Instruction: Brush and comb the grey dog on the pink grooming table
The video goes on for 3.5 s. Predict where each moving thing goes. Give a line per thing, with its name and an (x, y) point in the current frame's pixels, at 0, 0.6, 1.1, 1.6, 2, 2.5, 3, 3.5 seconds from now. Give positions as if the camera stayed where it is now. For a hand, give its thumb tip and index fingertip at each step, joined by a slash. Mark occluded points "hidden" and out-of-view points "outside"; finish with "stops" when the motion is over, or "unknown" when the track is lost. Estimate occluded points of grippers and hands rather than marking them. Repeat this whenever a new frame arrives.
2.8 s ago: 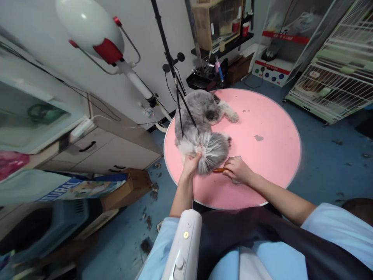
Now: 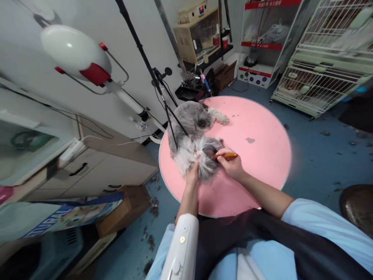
slicker brush with wooden handle: (216, 156) (230, 149) (216, 149) (222, 151) (216, 156) (225, 139) (229, 140) (213, 157)
left hand: (198, 159)/(194, 156) (196, 161)/(194, 157) (195, 157)/(194, 156) (197, 155)/(199, 162) (205, 154)/(205, 155) (204, 157)/(204, 159) unknown
right hand: (216, 156)/(216, 156) (222, 150)/(223, 152) (213, 150)/(215, 150) (222, 146)/(225, 146) (225, 146)/(227, 146) (220, 139)/(223, 140) (221, 142)/(224, 143) (217, 156)/(220, 157)

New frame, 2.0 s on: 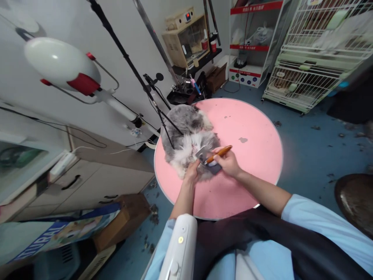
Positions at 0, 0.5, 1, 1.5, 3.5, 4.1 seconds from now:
slicker brush with wooden handle: (211, 158) (219, 141) (223, 142) (209, 160) (204, 163) (201, 164)
right hand: (219, 148)/(222, 147) (214, 141)/(217, 142) (215, 145)/(218, 145) (212, 158)/(216, 159) (212, 182)/(206, 184) (211, 183)/(205, 185)

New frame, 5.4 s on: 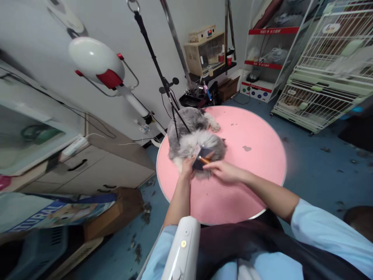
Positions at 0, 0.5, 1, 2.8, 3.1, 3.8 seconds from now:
slicker brush with wooden handle: (204, 160) (217, 157) (230, 174) (214, 153) (213, 154) (226, 135)
left hand: (199, 154)/(197, 152) (199, 155)/(199, 156) (195, 146)/(194, 154) (203, 134)/(207, 144) (202, 134)/(207, 141) (201, 155)/(198, 148)
right hand: (217, 172)/(206, 171) (228, 164)/(220, 169) (237, 176)/(228, 177) (221, 138)/(222, 140) (220, 140)/(220, 142) (222, 130)/(223, 132)

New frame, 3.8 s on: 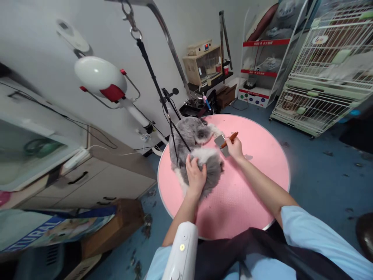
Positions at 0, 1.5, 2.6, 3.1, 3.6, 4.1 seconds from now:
slicker brush with wooden handle: (225, 144) (211, 141) (210, 144) (217, 153) (220, 157) (221, 138)
left hand: (201, 164)/(197, 158) (203, 172)/(204, 176) (204, 174)/(208, 173) (200, 161)/(200, 158) (209, 146)/(210, 147) (206, 136)/(211, 135)
right hand: (221, 139)/(222, 141) (208, 134)/(210, 135) (208, 141)/(210, 140) (224, 140)/(227, 141) (227, 142)/(228, 142) (224, 132)/(224, 133)

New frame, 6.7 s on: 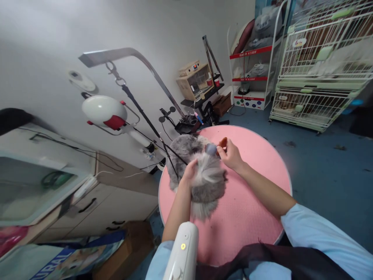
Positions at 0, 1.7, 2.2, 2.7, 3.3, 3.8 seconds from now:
slicker brush with wooden handle: (216, 149) (210, 156) (207, 157) (216, 144) (210, 156) (217, 144)

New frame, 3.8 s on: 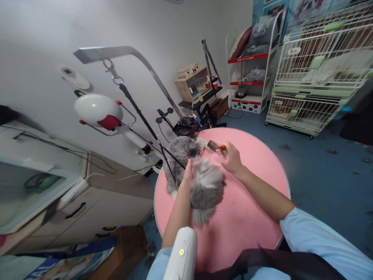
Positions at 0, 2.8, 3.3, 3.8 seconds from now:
slicker brush with wooden handle: (216, 147) (209, 157) (206, 166) (208, 163)

